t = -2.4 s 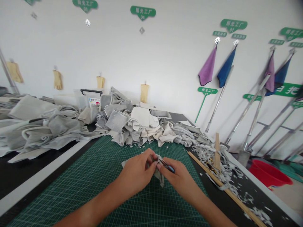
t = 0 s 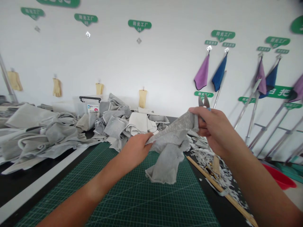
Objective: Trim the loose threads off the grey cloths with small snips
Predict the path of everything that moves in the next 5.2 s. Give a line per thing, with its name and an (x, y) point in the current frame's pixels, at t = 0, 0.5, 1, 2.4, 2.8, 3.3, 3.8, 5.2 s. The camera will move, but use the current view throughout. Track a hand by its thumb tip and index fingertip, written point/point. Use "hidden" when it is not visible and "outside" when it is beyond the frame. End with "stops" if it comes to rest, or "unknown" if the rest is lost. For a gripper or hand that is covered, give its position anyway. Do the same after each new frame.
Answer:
grey cloth: (170, 145) (166, 115) (170, 150) (157, 203) (154, 201) (156, 202) (155, 199) (152, 153)
small blue-handled thread snips: (205, 105) (229, 100) (209, 105) (161, 169) (171, 165) (167, 167) (170, 164) hidden
left hand: (153, 141)/(156, 139) (134, 101)/(135, 111) (146, 112)/(144, 121) (145, 179)/(142, 179) (138, 186)/(131, 189) (148, 176)/(144, 176) (143, 174)/(142, 176) (136, 132)/(141, 131)
right hand: (189, 109)/(204, 118) (213, 100)/(228, 111) (197, 108)/(213, 117) (159, 170)/(160, 173) (169, 166)/(170, 172) (163, 165)/(164, 169) (167, 163)/(169, 170) unknown

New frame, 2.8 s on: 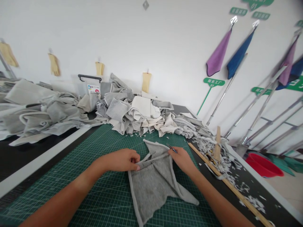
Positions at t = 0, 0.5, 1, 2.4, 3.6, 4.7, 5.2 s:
grey cloth: (155, 180) (158, 180) (157, 178) (158, 136) (155, 166) stops
small blue-handled thread snips: (173, 149) (170, 151) (173, 149) hidden (172, 154) (166, 157) (166, 155)
left hand: (141, 166)/(134, 168) (151, 158)/(147, 157) (146, 155)/(144, 157) (142, 113)/(147, 114) (161, 151)/(161, 153) (158, 155)/(160, 155) (156, 152)/(159, 153)
right hand: (171, 151)/(172, 156) (166, 149)/(166, 153) (170, 148)/(171, 154) unknown

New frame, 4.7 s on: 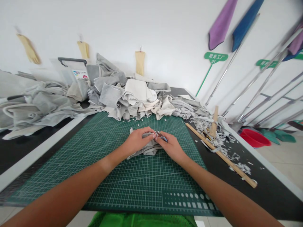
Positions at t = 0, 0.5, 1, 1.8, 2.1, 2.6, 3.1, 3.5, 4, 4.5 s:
small blue-handled thread snips: (162, 137) (163, 135) (163, 135) (160, 133) (159, 131) (159, 131) (158, 131) (158, 131) (158, 131) (163, 135)
left hand: (154, 135)/(157, 135) (152, 133)/(155, 133) (153, 133)/(155, 133) (152, 129)/(154, 130) (153, 130)/(154, 131) (154, 131)/(155, 132) (155, 133)/(157, 134) (154, 133)/(156, 134) (155, 133)/(157, 135) (155, 130)/(157, 133)

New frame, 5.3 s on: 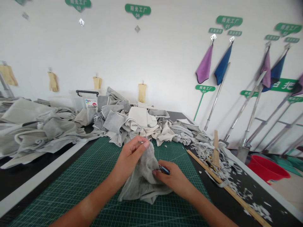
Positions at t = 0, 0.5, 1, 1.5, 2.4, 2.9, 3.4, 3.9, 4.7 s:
grey cloth: (143, 177) (138, 166) (142, 153) (148, 188) (144, 185) (147, 188) (150, 193) stops
small blue-handled thread snips: (170, 163) (174, 162) (183, 148) (182, 177) (175, 172) (169, 162) (168, 167) (166, 169) (165, 171)
left hand: (148, 143)/(149, 145) (130, 127)/(132, 129) (121, 120)/(123, 123) (117, 174)/(119, 177) (149, 153)/(144, 165) (161, 157)/(160, 159) (159, 165)/(158, 167) stops

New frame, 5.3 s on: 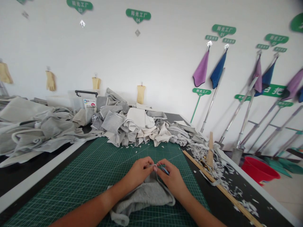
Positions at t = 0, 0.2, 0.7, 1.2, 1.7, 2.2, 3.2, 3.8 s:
small blue-handled thread snips: (164, 169) (166, 167) (165, 168) (166, 166) (164, 163) (160, 165) stops
right hand: (157, 167)/(157, 168) (159, 164)/(158, 168) (158, 166)/(158, 168) (159, 164)/(157, 169) (160, 163)/(160, 168) (160, 164)/(162, 174) stops

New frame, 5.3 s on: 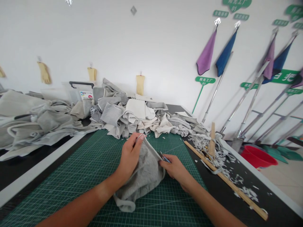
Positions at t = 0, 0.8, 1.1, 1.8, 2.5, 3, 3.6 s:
grey cloth: (143, 173) (132, 137) (136, 140) (139, 146) (138, 148) stops
small blue-handled thread snips: (165, 158) (189, 144) (185, 141) (171, 153) (167, 157) stops
left hand: (142, 136)/(146, 139) (87, 98)/(97, 96) (104, 115)/(105, 114) (157, 157)/(155, 162) (157, 158)/(155, 162) (155, 157)/(156, 158) (155, 156)/(154, 160)
right hand: (161, 161)/(163, 166) (184, 142)/(183, 145) (178, 142)/(186, 149) (163, 154)/(164, 160) (160, 155)/(165, 165) (160, 156)/(161, 163) (160, 156)/(162, 163)

